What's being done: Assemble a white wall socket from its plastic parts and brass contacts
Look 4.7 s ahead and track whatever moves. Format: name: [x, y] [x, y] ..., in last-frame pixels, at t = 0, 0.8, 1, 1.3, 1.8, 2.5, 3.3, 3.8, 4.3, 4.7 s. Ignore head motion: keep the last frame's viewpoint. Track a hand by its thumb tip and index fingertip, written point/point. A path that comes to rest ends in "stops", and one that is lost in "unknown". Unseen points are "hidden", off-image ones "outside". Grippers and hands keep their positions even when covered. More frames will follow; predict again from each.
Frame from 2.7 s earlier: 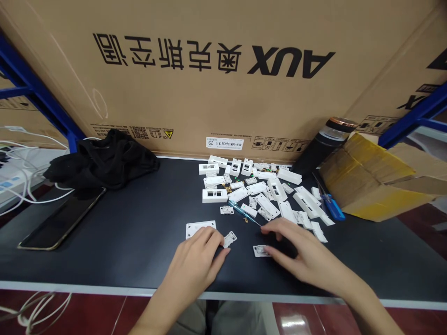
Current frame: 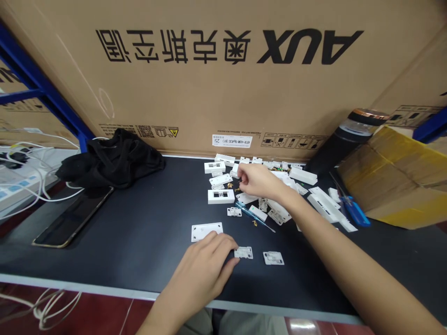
brass contact clip: [240, 181] [248, 239] [248, 239] [246, 251] [246, 251] [245, 250] [246, 249] [244, 246] [239, 252] [235, 257]
left hand: [234, 257]/[237, 252] [234, 259]/[238, 254] [234, 260]/[239, 251] [235, 259]/[239, 256] [236, 261]/[243, 261] [235, 260]/[245, 257] [237, 262]/[244, 258] [238, 262]/[242, 256] [223, 258]/[242, 252] [233, 260]/[234, 256]
right hand: [247, 184]/[241, 182] [251, 239]/[249, 238] [251, 238]/[253, 242] [252, 248]/[252, 256] [252, 249]/[254, 257] [253, 247]/[253, 255] [259, 248]/[252, 257] [257, 224]/[250, 229] [241, 190]/[238, 193] [241, 195]/[240, 195]

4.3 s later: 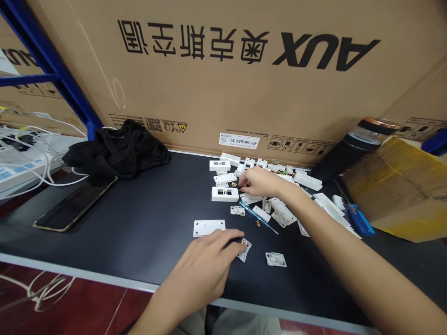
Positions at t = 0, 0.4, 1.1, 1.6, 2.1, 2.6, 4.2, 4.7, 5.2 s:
brass contact clip: hidden [243, 191] [248, 247] [245, 247] [238, 252] [243, 261] [247, 250] stops
left hand: [225, 255]/[245, 250] [235, 258]/[237, 255] [237, 258]/[236, 257] [238, 258]/[235, 258] [239, 261]/[242, 248] [231, 250]/[238, 249] [238, 258]/[237, 257] [237, 257]/[238, 259] [238, 258]/[236, 263]
right hand: [246, 189]/[242, 192] [247, 194]/[245, 193] [256, 245]/[254, 248] [251, 245]/[251, 251] [249, 190]/[243, 193] [244, 186]/[238, 190] [240, 186]/[235, 190] [251, 199]/[249, 201] [256, 198]/[250, 200]

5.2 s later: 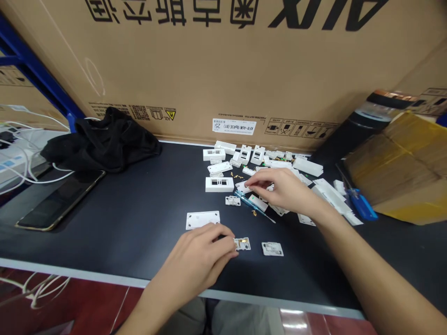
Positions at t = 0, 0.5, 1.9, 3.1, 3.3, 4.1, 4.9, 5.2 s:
small white socket base: [242, 244] [241, 245] [237, 247] [240, 251] stops
brass contact clip: [244, 242] [242, 242] [237, 243] [242, 249] [244, 250] [245, 253] hidden hidden
small thin brass contact: hidden hidden [272, 236] [251, 259] [252, 261] [252, 277] [240, 266] [240, 262]
left hand: [233, 250]/[231, 254] [232, 251]/[230, 252] [231, 258]/[236, 246] [234, 256]/[239, 247] [234, 256]/[239, 248] [234, 255]/[236, 253] [236, 264]/[239, 266] [233, 260]/[233, 267]
right hand: [252, 187]/[246, 189] [237, 172]/[226, 173] [279, 237]/[278, 243] [264, 265]/[253, 264] [263, 271]/[253, 258] [268, 285]/[255, 285] [251, 275]/[244, 279] [251, 274]/[242, 274]

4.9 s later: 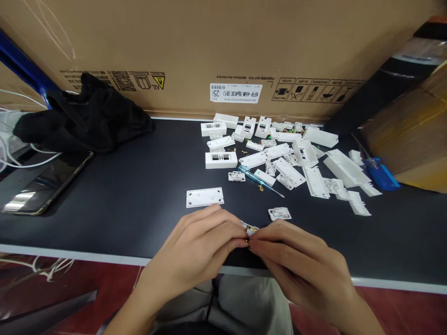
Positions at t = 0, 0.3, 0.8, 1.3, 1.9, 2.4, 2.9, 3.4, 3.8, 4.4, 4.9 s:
small thin brass contact: [248, 242] [247, 238] [247, 233] [246, 232] hidden hidden hidden hidden hidden hidden hidden
left hand: [244, 240]/[246, 241] [239, 235]/[240, 243] [238, 232]/[236, 242] [240, 233]/[237, 233] [240, 235]/[242, 236] [241, 235]/[241, 236] [245, 237]/[245, 235] [245, 237]/[243, 234] [245, 238]/[245, 235] [246, 238]/[246, 236] [247, 239]/[244, 239]
right hand: [260, 250]/[253, 254] [260, 250]/[251, 250] [261, 241]/[251, 239] [258, 234]/[251, 236] [259, 232]/[258, 246] [265, 243]/[251, 235] [265, 242]/[249, 234] [265, 242]/[253, 242] [265, 243]/[253, 244] [269, 243]/[252, 243] [268, 245]/[255, 247]

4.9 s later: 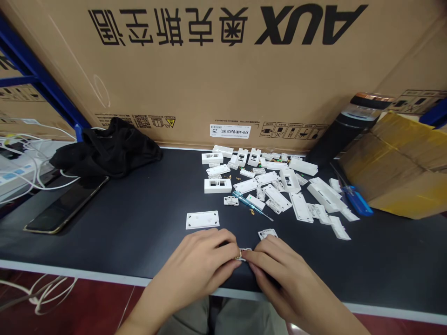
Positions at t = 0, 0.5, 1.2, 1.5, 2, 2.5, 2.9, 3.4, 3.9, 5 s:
right hand: [256, 265]/[245, 268] [257, 265]/[243, 265] [259, 268]/[250, 274] [258, 267]/[244, 268] [259, 268]/[244, 264] [257, 269]/[245, 267] [256, 273]/[244, 265] [251, 273]/[245, 270] [251, 275]/[241, 261] [255, 268]/[244, 267]

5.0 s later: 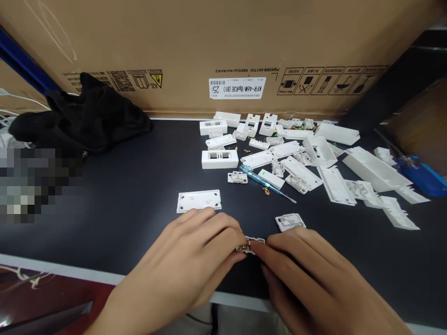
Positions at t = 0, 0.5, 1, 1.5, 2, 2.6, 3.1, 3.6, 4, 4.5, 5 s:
left hand: [239, 252]/[242, 248] [238, 253]/[241, 249] [241, 255]/[247, 254] [239, 254]/[248, 255] [241, 251]/[248, 252] [246, 256]/[246, 253] [244, 258]/[244, 257] [246, 257]/[244, 256] [245, 257]/[243, 256] [246, 257]/[244, 250] [242, 258]/[243, 251]
right hand: [276, 271]/[256, 267] [273, 271]/[264, 278] [272, 271]/[265, 280] [274, 268]/[263, 273] [274, 266]/[253, 259] [271, 270]/[254, 259] [274, 271]/[258, 266] [277, 270]/[261, 270] [276, 271]/[260, 267] [275, 272]/[253, 253] [277, 273]/[256, 254]

